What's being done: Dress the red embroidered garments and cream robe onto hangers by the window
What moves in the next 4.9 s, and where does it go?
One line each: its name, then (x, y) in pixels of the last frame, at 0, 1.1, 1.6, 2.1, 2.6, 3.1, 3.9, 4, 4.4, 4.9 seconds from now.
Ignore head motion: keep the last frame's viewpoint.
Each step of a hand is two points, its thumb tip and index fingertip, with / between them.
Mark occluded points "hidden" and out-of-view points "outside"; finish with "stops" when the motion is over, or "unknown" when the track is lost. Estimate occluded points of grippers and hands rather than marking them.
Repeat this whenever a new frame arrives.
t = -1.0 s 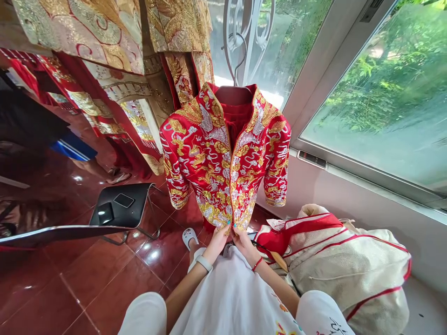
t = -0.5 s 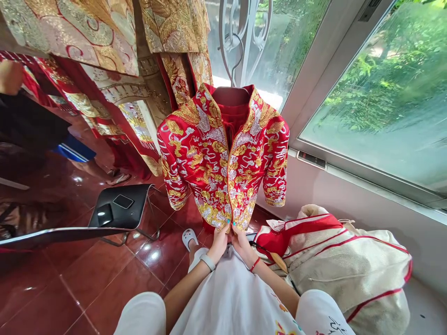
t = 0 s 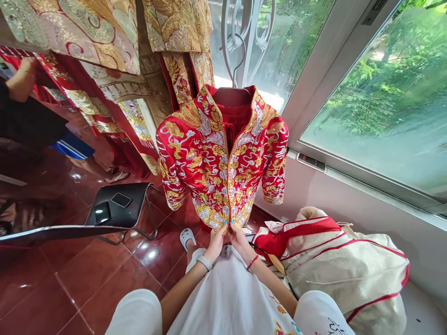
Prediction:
left hand: (228, 224)/(226, 219) (228, 221)/(224, 215) (224, 223)/(222, 220) (222, 223)/(221, 222) (220, 222)/(218, 221) (222, 224)/(220, 221) (219, 223)/(220, 222) (219, 223)/(221, 222) (219, 225)/(220, 224) (217, 225)/(217, 227)
right hand: (229, 224)/(232, 225) (228, 220)/(228, 218) (230, 220)/(229, 225) (221, 223)/(226, 231) (220, 222)/(225, 229) (223, 222)/(224, 229) stops

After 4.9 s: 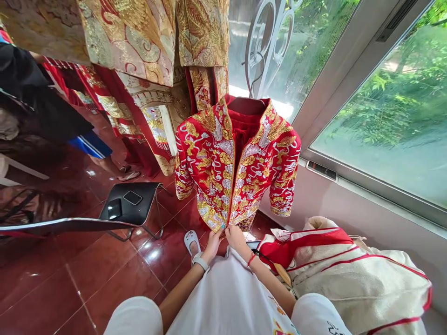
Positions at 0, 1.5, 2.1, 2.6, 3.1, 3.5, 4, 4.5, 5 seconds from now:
left hand: (225, 228)/(225, 230) (228, 226)/(226, 227) (229, 227)/(226, 233) (225, 224)/(227, 224) (230, 214)/(221, 206) (231, 200)/(228, 187) (233, 189)/(227, 176) (236, 185)/(231, 173) (238, 168)/(233, 155)

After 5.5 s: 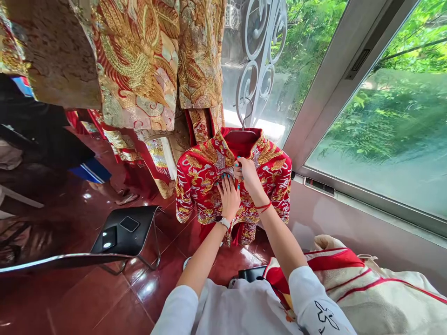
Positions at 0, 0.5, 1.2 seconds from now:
left hand: (236, 189)/(230, 177) (204, 190)/(197, 177) (178, 151)/(179, 153)
right hand: (236, 162)/(238, 165) (277, 159)/(278, 160) (283, 158)/(279, 153)

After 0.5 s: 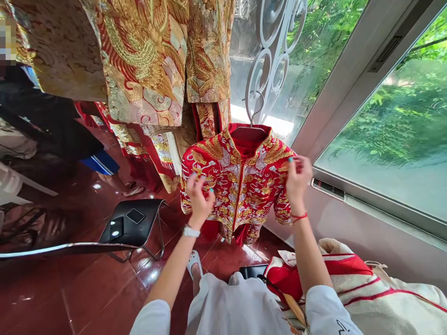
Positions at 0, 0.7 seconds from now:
left hand: (210, 187)/(202, 174) (183, 146)/(185, 148)

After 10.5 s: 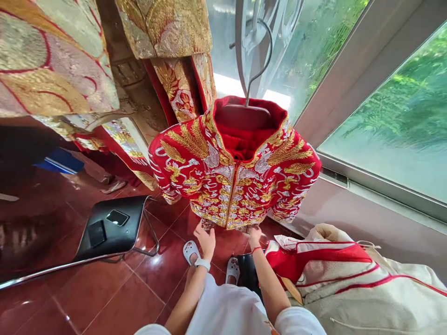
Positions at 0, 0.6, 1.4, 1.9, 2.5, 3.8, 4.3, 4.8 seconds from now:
red embroidered jacket: (233, 177) (233, 170) (241, 184) (234, 185) (239, 186) (239, 181) stops
wooden hanger with black clips: hidden hidden (311, 321) (311, 321) (311, 321) (319, 302) hidden hidden
right hand: (251, 219)/(253, 216) (227, 205)/(233, 188) (310, 137)/(301, 137) (302, 133)/(291, 139) (291, 168)/(300, 148) (308, 281)/(310, 280) unknown

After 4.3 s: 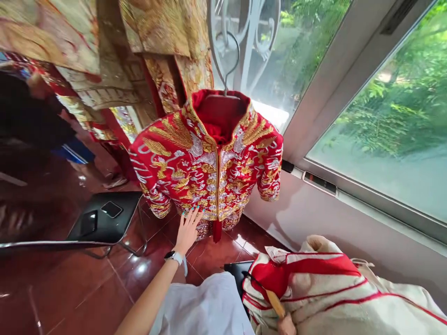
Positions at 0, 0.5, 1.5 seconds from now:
left hand: (193, 228)/(203, 211) (209, 248)/(212, 223) (153, 143)/(160, 140)

